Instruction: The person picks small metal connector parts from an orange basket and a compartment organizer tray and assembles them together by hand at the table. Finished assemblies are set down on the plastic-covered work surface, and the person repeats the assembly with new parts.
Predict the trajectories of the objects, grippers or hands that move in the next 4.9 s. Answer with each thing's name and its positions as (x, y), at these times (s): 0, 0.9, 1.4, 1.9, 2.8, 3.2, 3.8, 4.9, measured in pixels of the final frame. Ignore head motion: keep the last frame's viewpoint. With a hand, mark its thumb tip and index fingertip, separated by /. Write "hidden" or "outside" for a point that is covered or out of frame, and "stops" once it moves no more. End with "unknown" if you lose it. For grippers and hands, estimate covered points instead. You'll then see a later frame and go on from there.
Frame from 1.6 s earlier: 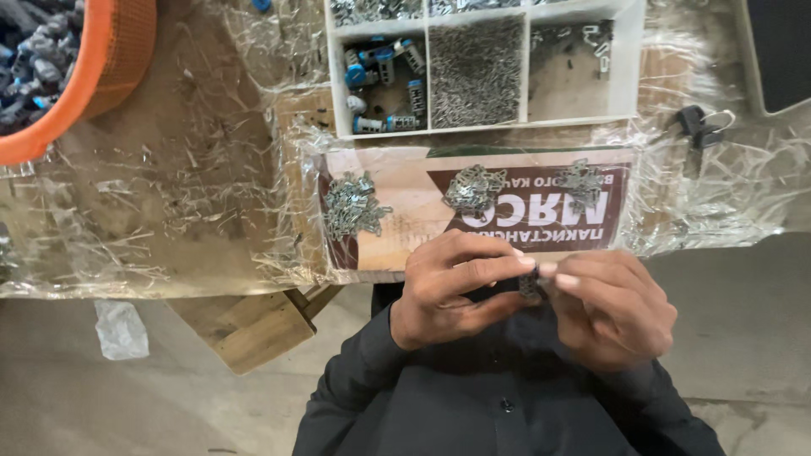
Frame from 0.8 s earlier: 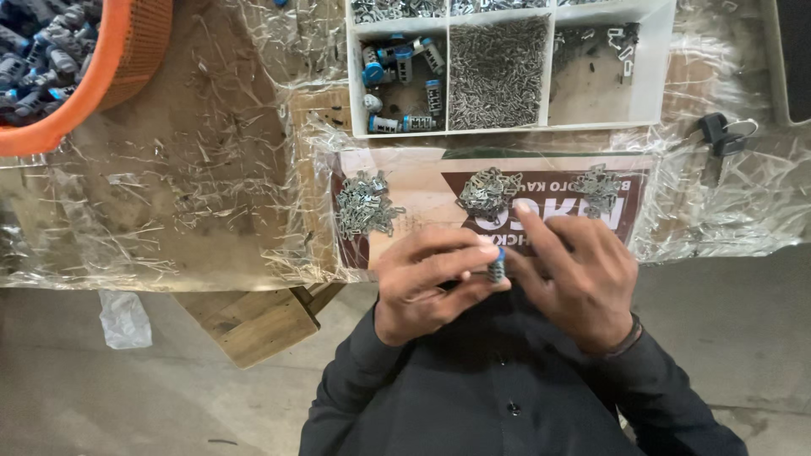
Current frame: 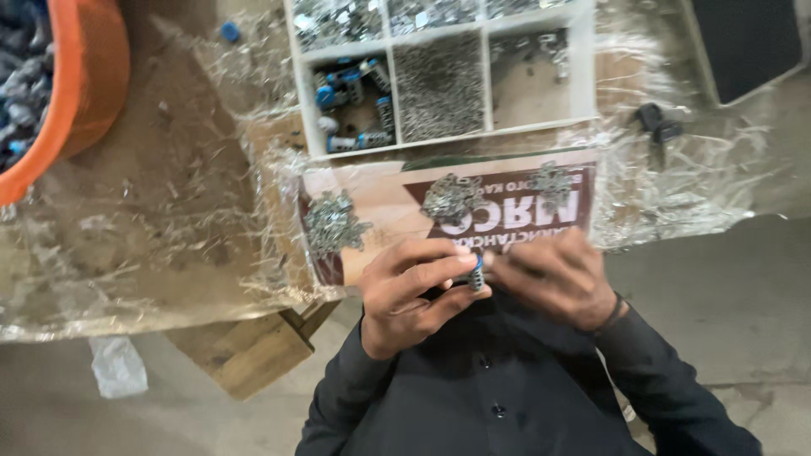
grey lock cylinder with blue cap: (476, 272) (482, 287) (487, 293) (491, 293) (413, 287) (457, 294) (466, 292) (475, 280)
left hand: (482, 288)/(469, 259) (487, 305)/(475, 271) (485, 308)/(474, 277) (488, 310)/(481, 279) (426, 303)/(399, 275) (458, 303)/(443, 275) (468, 304)/(452, 272) (484, 298)/(471, 261)
right hand: (504, 281)/(490, 255) (521, 270)/(530, 268) (506, 284)/(508, 275) (513, 286)/(517, 261) (481, 295)/(478, 288) (473, 289)/(484, 290) (479, 280)/(483, 282) (520, 279)/(515, 254)

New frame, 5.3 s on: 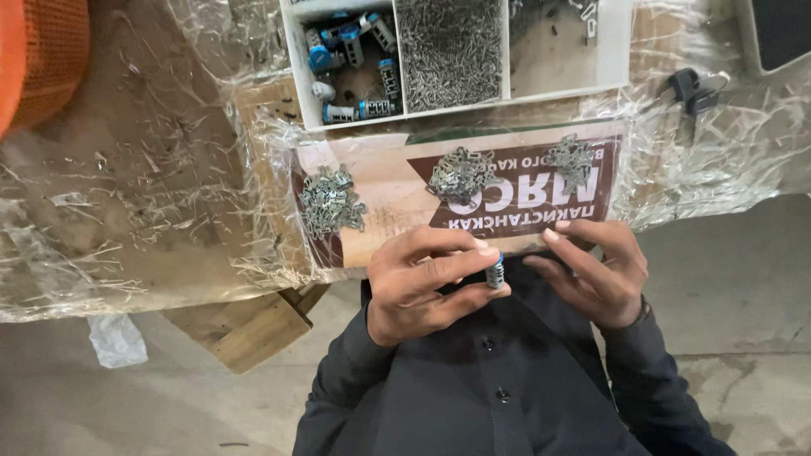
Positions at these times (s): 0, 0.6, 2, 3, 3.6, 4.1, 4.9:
left hand: (499, 288)/(489, 252) (506, 296)/(503, 263) (510, 292)/(506, 253) (501, 295)/(498, 254) (488, 291)/(477, 256) (492, 286)/(483, 248) (494, 299)/(485, 254)
right hand: (532, 257)/(545, 237) (535, 274)/(558, 280) (522, 257)/(567, 199) (518, 269)/(533, 269) (508, 226)/(519, 199) (513, 280)/(518, 267) (535, 275)/(544, 265)

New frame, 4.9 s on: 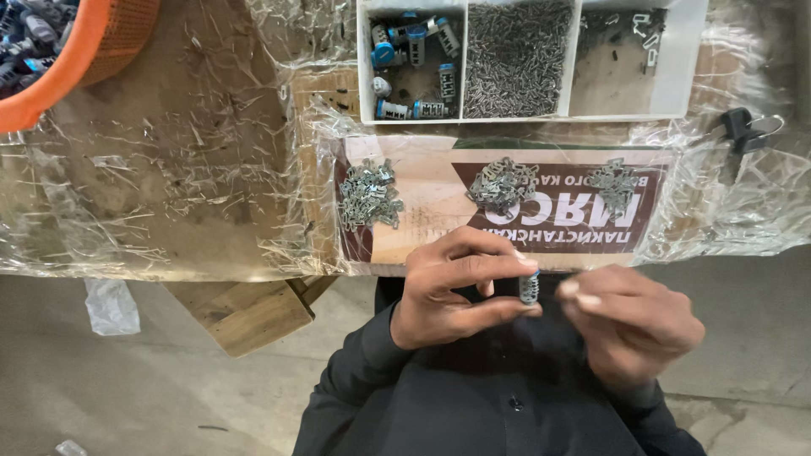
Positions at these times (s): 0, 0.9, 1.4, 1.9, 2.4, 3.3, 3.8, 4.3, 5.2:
grey lock cylinder with blue cap: (528, 286) (558, 293) (547, 261) (562, 254) (519, 249) hidden hidden hidden hidden
pair of black-headed keys on a ring: (741, 132) (741, 132) (752, 118) (621, 259) (559, 247) hidden hidden hidden hidden
left hand: (527, 311)/(528, 265) (542, 305)/(558, 280) (535, 272)/(542, 252) (553, 268)/(563, 243) (516, 265)/(520, 236) (462, 226)/(451, 200) (467, 219)/(458, 198) (413, 112)/(424, 85) (424, 73)/(434, 26)
right hand: (569, 292)/(582, 283) (559, 306)/(569, 274) (741, 138)/(762, 114) (612, 267)/(635, 245) (553, 257)/(561, 224) unknown

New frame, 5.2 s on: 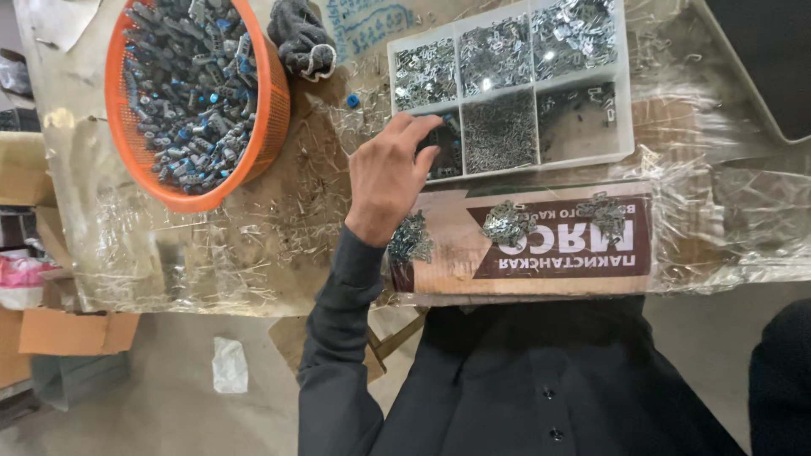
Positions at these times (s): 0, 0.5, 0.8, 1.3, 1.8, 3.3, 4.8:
left hand: (434, 150)/(436, 121) (436, 152)/(436, 120) (435, 153)/(437, 120) (437, 150)/(433, 118) (440, 143)/(434, 112) (531, 231)/(539, 199) (473, 143)/(458, 103)
right hand: (659, 259)/(665, 235) (646, 244)/(656, 222) (642, 252)/(653, 232) (642, 256)/(655, 237) (649, 244)/(666, 228) (561, 242)/(577, 219) (500, 133)/(498, 117)

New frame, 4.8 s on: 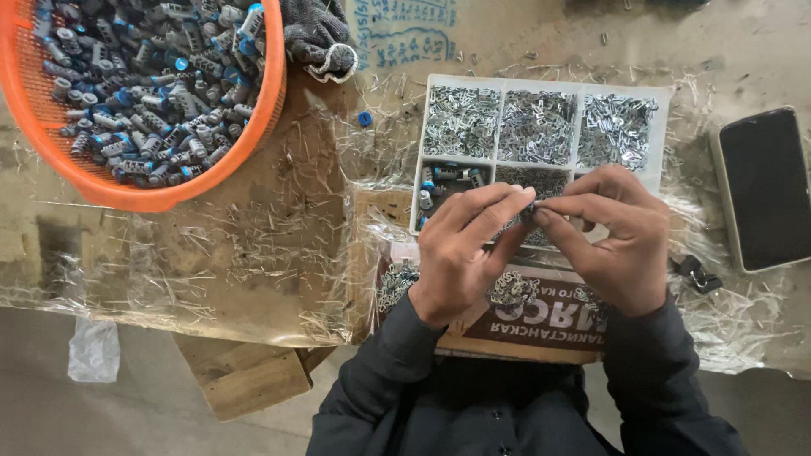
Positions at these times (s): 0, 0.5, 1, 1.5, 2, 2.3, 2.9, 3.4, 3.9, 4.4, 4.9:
grey lock cylinder with blue cap: (528, 213) (528, 219) (528, 217) (531, 221) (532, 223) (534, 225) (533, 226) stops
left hand: (522, 227)/(528, 191) (525, 233)/(527, 200) (523, 235)/(523, 199) (524, 236)/(525, 200) (527, 230)/(532, 201) (529, 234)/(529, 205) (527, 228)/(533, 206) (532, 245)/(530, 214) (524, 245)/(523, 209) stops
right hand: (542, 218)/(546, 203) (555, 219)/(554, 212) (549, 224)/(553, 211) (549, 223)/(550, 213) (547, 220)/(551, 210) (556, 220)/(559, 212) (544, 226)/(550, 210) (560, 216)/(559, 206) (556, 200)/(562, 197) (543, 220)/(547, 215) (540, 224)/(541, 213)

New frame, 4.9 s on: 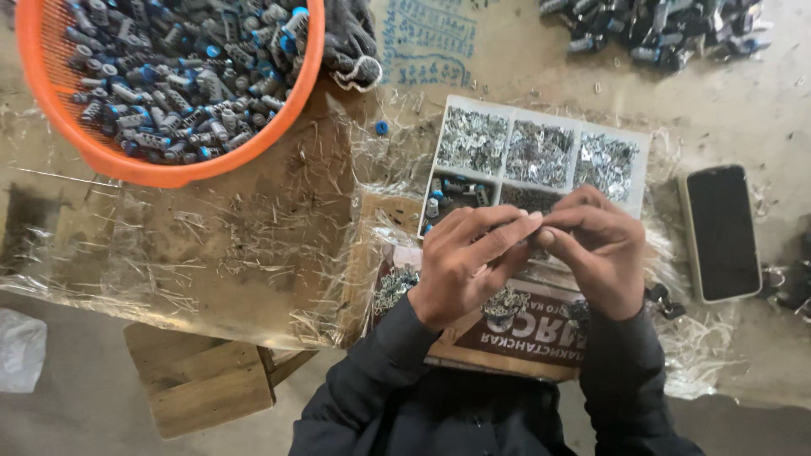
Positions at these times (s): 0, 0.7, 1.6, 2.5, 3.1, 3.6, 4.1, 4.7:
grey lock cylinder with blue cap: (536, 239) (536, 233) (540, 240) (535, 231) (540, 226) (525, 213) (525, 217) (528, 227)
left hand: (530, 251)/(538, 215) (530, 235)/(540, 206) (521, 243)/(544, 212) (523, 232)/(536, 205) (523, 231)/(534, 206) (524, 229)/(523, 194) (524, 231)/(521, 198) (526, 238)/(522, 204)
right hand: (542, 236)/(543, 226) (543, 240)/(547, 221) (545, 243)/(551, 234) (534, 242)/(546, 227) (544, 234)/(559, 223) (554, 211)/(562, 200) (546, 237)/(550, 219) (550, 224)/(558, 214)

